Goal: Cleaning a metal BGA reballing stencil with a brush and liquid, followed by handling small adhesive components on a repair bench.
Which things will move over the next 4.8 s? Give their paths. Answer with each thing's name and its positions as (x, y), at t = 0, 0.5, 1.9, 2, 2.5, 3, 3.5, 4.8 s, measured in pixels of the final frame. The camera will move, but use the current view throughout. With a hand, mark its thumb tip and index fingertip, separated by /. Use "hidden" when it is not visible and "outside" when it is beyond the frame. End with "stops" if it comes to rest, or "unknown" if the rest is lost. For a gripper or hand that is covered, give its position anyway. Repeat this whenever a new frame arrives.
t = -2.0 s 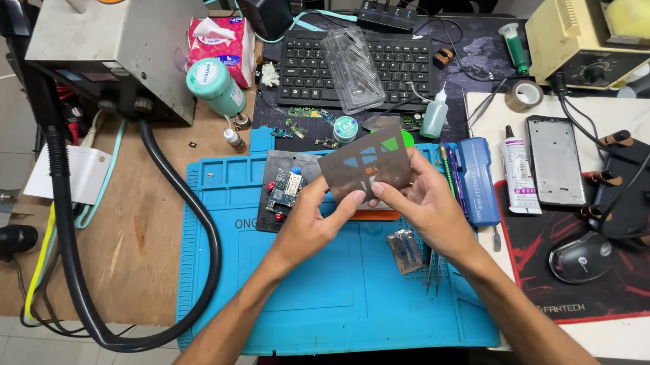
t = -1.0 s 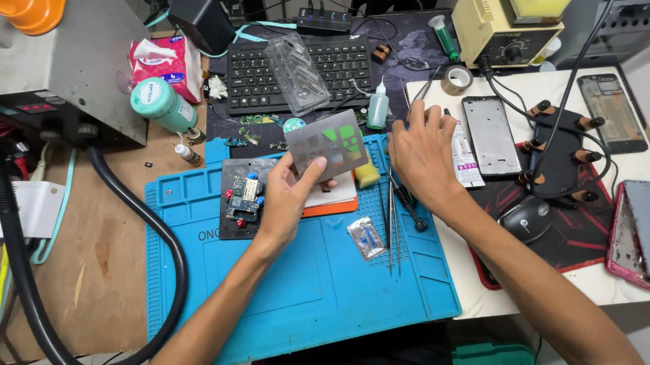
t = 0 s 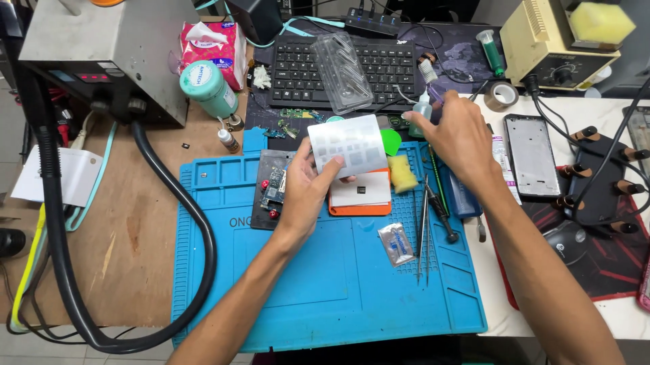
metal BGA reballing stencil: (347, 146) (326, 121) (339, 134) (338, 135) (336, 135) (337, 134) (359, 176) (371, 162)
purple toothbrush: (435, 89) (418, 93) (410, 194) (409, 194) (407, 196) (408, 195) (411, 176) (474, 93)
small squeeze bottle with needle tip: (420, 117) (384, 120) (333, 154) (332, 154) (329, 156) (330, 155) (343, 155) (426, 124)
left hand: (343, 157)/(340, 140) (334, 152)/(338, 122) (341, 149)/(337, 153) (341, 150)/(335, 156) (341, 150)/(330, 161) (341, 150)/(331, 158) (335, 146)/(350, 158) (353, 160)/(369, 154)
right hand: (407, 115)/(437, 117) (383, 126)/(396, 106) (409, 200)/(388, 184) (408, 201)/(387, 186) (407, 202)/(385, 189) (407, 201)/(387, 188) (408, 183)/(387, 166) (425, 134)/(437, 110)

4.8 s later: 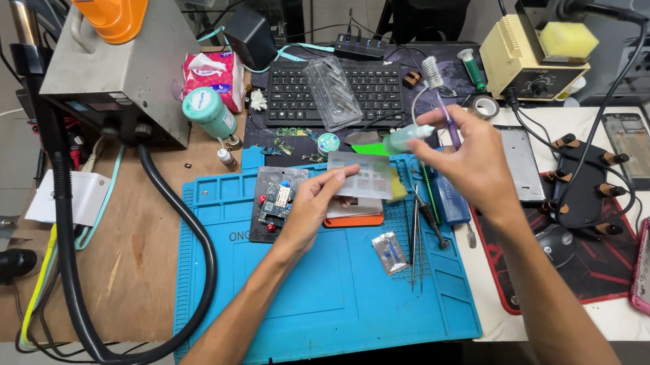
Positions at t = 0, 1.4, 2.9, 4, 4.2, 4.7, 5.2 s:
metal BGA reballing stencil: (361, 175) (350, 162) (337, 167) (332, 175) (332, 176) (337, 181) (337, 181)
purple toothbrush: (444, 108) (448, 102) (383, 180) (365, 189) (367, 188) (369, 198) (368, 199)
left hand: (343, 174)/(358, 168) (338, 177)/(333, 162) (333, 180)/(335, 156) (317, 167)/(336, 156) (319, 168)/(337, 157) (325, 169)/(345, 166) (325, 168)/(346, 160)
right hand: (407, 147)/(417, 125) (414, 128)/(441, 109) (417, 213)/(393, 182) (395, 215)/(372, 187) (401, 216)/(375, 189) (413, 220)/(378, 196) (416, 223)/(377, 197)

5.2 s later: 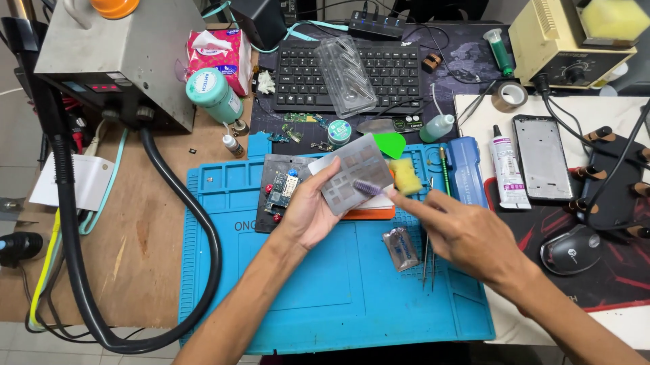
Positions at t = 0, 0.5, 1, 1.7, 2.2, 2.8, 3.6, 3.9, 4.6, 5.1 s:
metal BGA reballing stencil: (351, 174) (351, 173) (355, 175) (350, 192) (353, 193) (347, 187) (332, 169) (331, 166) (334, 166) (339, 172)
purple toothbrush: (384, 194) (376, 206) (429, 158) (384, 235) (411, 183) (395, 184) (359, 211) (358, 213) (430, 176) (475, 121)
left hand: (339, 160)/(361, 151) (336, 160)/(358, 153) (339, 159)/(363, 157) (354, 172)/(376, 149) (345, 164)/(376, 165) (335, 159)/(375, 154) (305, 149)/(328, 121) (301, 148)/(326, 120) (304, 147)/(328, 119) (315, 149)/(339, 122)
right hand: (434, 222)/(394, 193) (421, 237)/(385, 207) (420, 183)/(413, 165) (390, 244)/(385, 216) (431, 210)/(414, 175) (425, 213)/(402, 185) (390, 246)/(370, 214) (390, 247)/(367, 216) (442, 208)/(434, 171) (447, 142)/(470, 120)

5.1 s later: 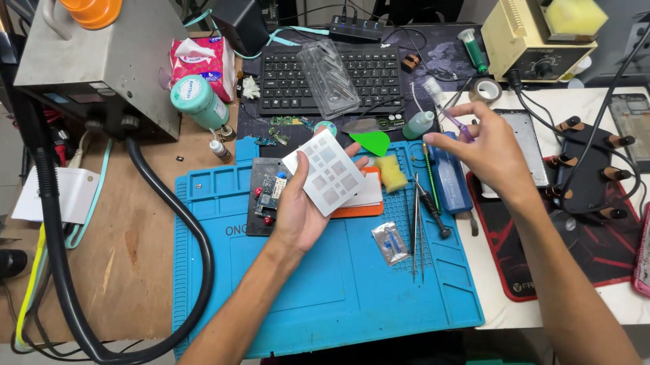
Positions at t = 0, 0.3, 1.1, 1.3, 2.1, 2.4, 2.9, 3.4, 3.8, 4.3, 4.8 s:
purple toothbrush: (451, 118) (431, 107) (466, 173) (455, 171) (452, 170) (452, 171) (466, 176) (473, 98) (435, 99) (392, 129) (393, 148)
small squeeze bottle with needle tip: (418, 125) (418, 122) (450, 186) (446, 185) (447, 186) (446, 185) (449, 190) (442, 115) (421, 113) stops
left hand: (300, 151)/(322, 124) (297, 150)/(330, 130) (300, 150)/(322, 125) (297, 149)/(322, 125) (296, 150)/(319, 125) (296, 150)/(320, 125) (297, 150)/(321, 125) (296, 149)/(318, 124) (294, 149)/(317, 124) (298, 150)/(320, 125) (307, 154)/(342, 133)
right hand: (427, 139)/(446, 117) (418, 134)/(434, 114) (443, 195)/(448, 179) (436, 191)/(442, 174) (434, 193)/(442, 176) (433, 192)/(442, 176) (442, 196)/(457, 193) (441, 120)/(451, 101) (417, 124)/(436, 103) (405, 143)/(402, 139) (398, 190)/(410, 177)

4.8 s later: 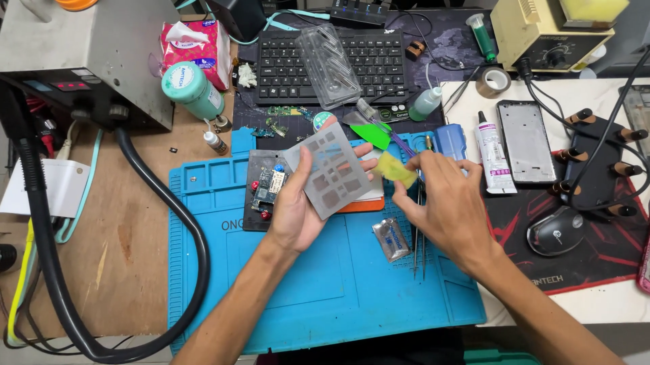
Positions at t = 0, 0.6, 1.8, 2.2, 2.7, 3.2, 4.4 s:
small yellow sponge: (395, 170) (386, 184) (352, 183) (331, 196) (338, 198) (345, 192) (336, 204)
left hand: (305, 147)/(342, 125) (310, 149)/(346, 121) (315, 146)/(367, 147) (305, 147)/(358, 139) (303, 153)/(324, 120) (294, 152)/(308, 117) (305, 155)/(322, 120)
right hand: (399, 185)/(413, 172) (389, 197)/(388, 152) (362, 193)/(346, 180) (339, 203)/(329, 195) (346, 209)/(338, 195) (354, 201)/(347, 191) (343, 213)/(338, 204)

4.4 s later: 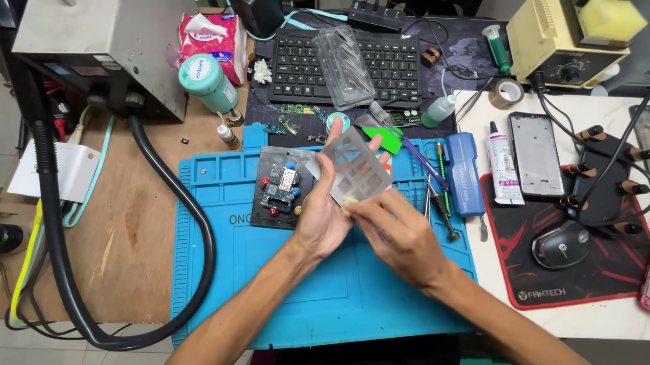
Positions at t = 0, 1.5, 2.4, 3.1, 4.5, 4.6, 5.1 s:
metal BGA reballing stencil: (352, 169) (357, 183) (355, 204) (353, 194) (342, 182) (337, 182) (347, 184)
small yellow sponge: (348, 205) (341, 205) (341, 164) (356, 159) (357, 170) (352, 196) (364, 181)
left hand: (321, 154)/(339, 121) (314, 143)/(371, 128) (334, 159)/(379, 159) (310, 155)/(366, 135) (305, 150)/(366, 138) (301, 147)/(358, 134) (305, 148)/(373, 139)
right hand: (355, 215)/(351, 205) (349, 207)/(342, 201) (349, 167)/(341, 161) (361, 160)/(355, 155) (365, 174)/(358, 171) (360, 200)/(352, 198) (371, 185)/(367, 178)

